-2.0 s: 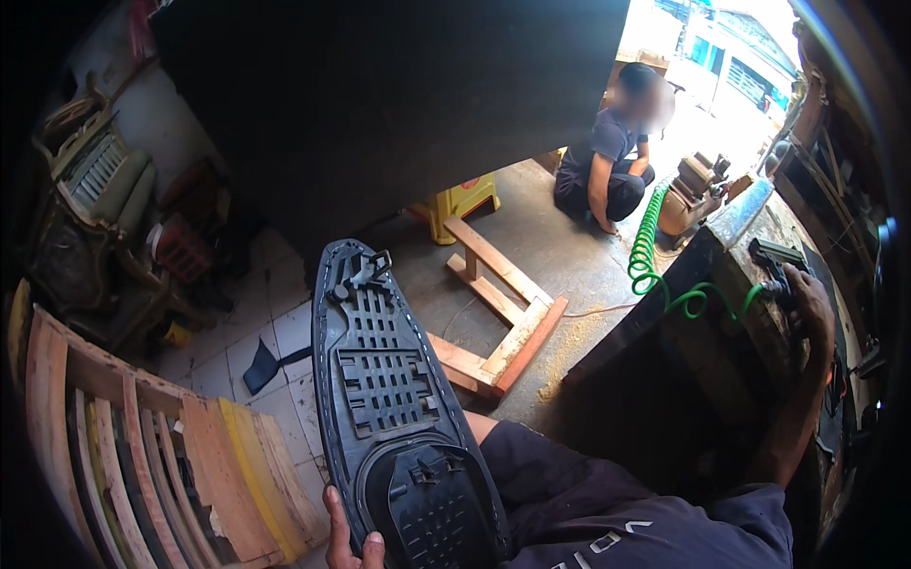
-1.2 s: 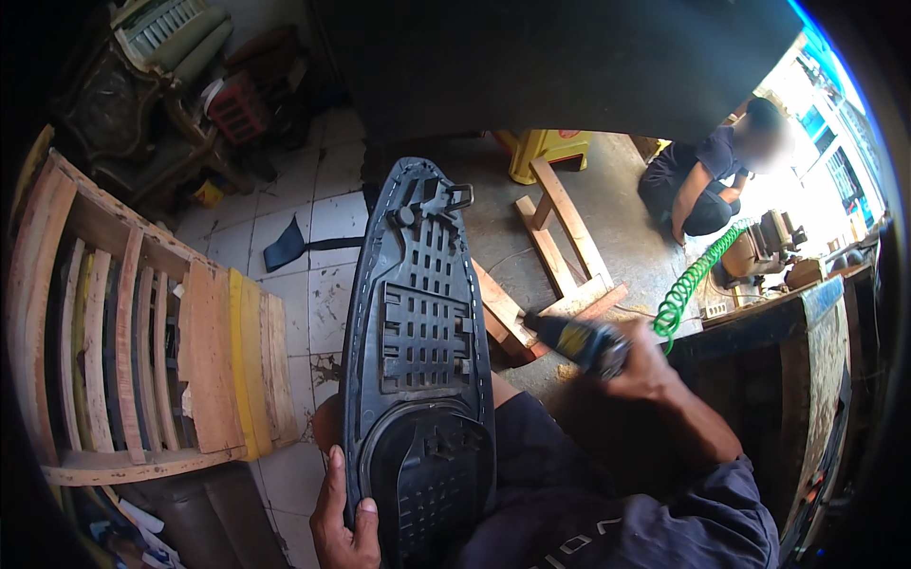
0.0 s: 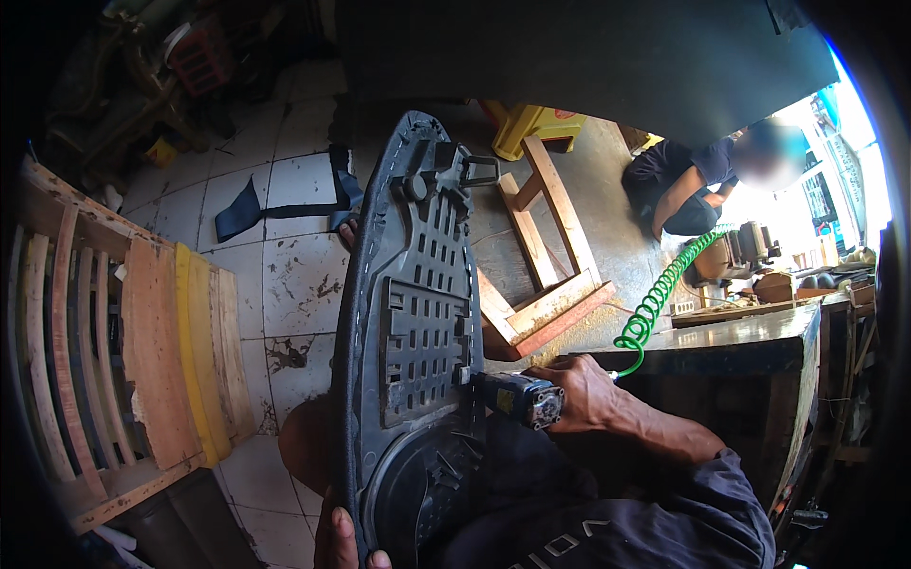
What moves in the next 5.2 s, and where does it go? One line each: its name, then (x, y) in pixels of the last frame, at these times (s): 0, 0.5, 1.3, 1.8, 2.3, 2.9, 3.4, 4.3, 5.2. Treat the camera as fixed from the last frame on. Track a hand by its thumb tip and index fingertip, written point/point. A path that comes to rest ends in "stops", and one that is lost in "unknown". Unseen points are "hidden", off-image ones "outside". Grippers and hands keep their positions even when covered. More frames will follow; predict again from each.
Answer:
black motorcycle seat: (413, 363) (416, 364) (413, 366) (392, 366) (371, 355) (377, 352) (493, 445) (409, 410) (252, 380)
blue pneumatic staple gun with green hose: (522, 398) (535, 391) (520, 383) (818, 348) (804, 370) (788, 367) hidden hidden hidden
left hand: (385, 557)/(347, 510) (382, 555)/(348, 509) (376, 549)/(340, 502) (340, 514)/(303, 462) (485, 350)/(468, 295) (490, 418)/(471, 383) unknown
right hand: (538, 418)/(524, 376) (548, 407)/(534, 376) (538, 396)/(524, 364) (807, 370)/(798, 372) (796, 380)/(811, 372) (811, 385)/(807, 367) unknown

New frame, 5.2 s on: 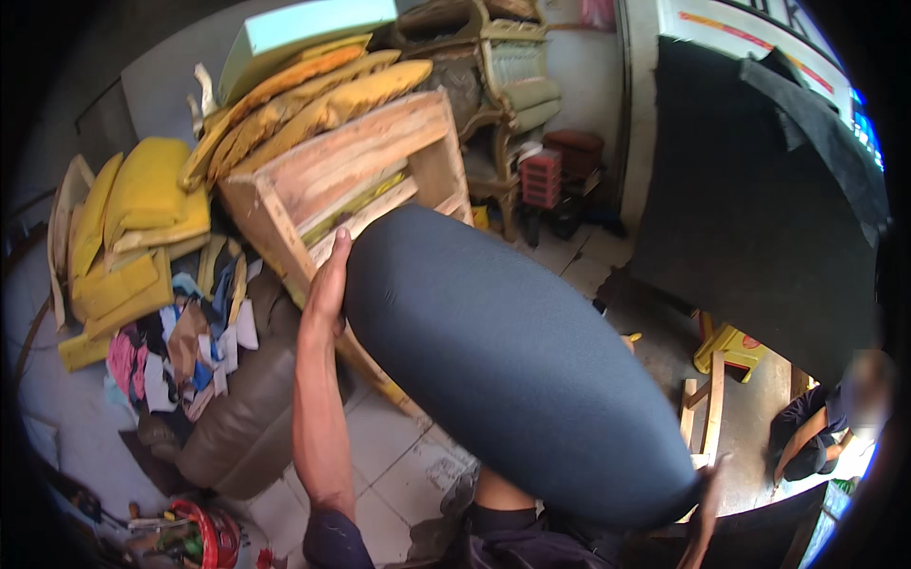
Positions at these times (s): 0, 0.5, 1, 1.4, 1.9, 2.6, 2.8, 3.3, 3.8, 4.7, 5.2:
black motorcycle seat: (512, 363) (553, 311) (584, 356) (585, 327) (554, 204) (748, 91) (756, 95) stops
left hand: (343, 230)/(371, 243) (511, 128)/(523, 139) (532, 307)/(526, 320) (516, 375)/(518, 373) (521, 236)/(533, 254) (679, 71)/(680, 78) (607, 284)/(599, 288) (623, 384)/(608, 381) (608, 355)/(593, 365) (569, 188)/(567, 200) (579, 73)/(582, 80)
right hand: (721, 454)/(699, 474) (595, 478)/(594, 483) (633, 422)/(649, 412) (622, 401)/(644, 391) (632, 280)/(657, 267) (803, 71)/(820, 91) (808, 348)/(801, 370) outside unknown

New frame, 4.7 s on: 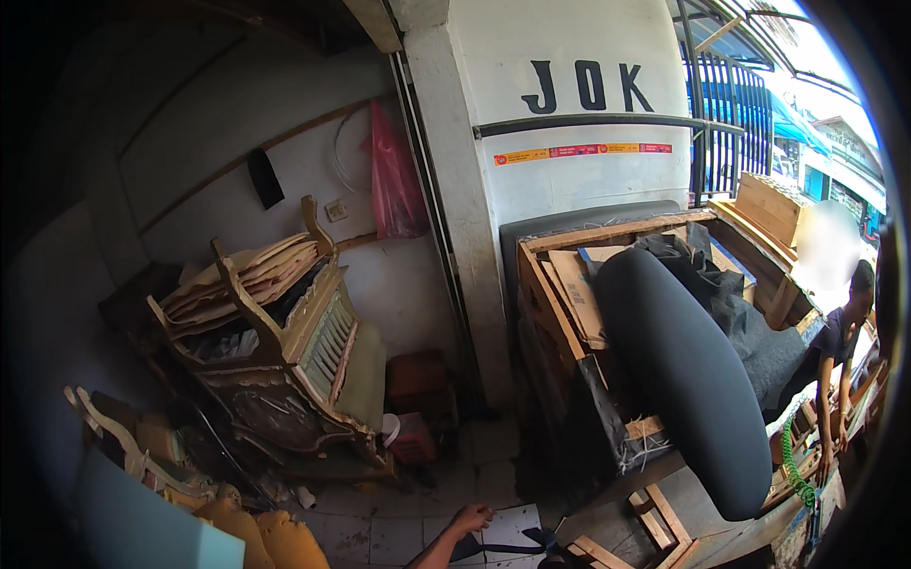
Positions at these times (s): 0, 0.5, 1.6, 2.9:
orange-handled pliers: hidden hidden (400, 216) (387, 139)
coil of white wire: (367, 149) (367, 149) (326, 154) (350, 150)
left hand: (489, 509)/(490, 514) (420, 352)/(425, 357) (308, 155)/(313, 164) (337, 121)/(333, 125)
right hand: (683, 480)/(706, 461) (662, 387)/(682, 376) (471, 281)/(479, 277) (399, 152)/(397, 146)

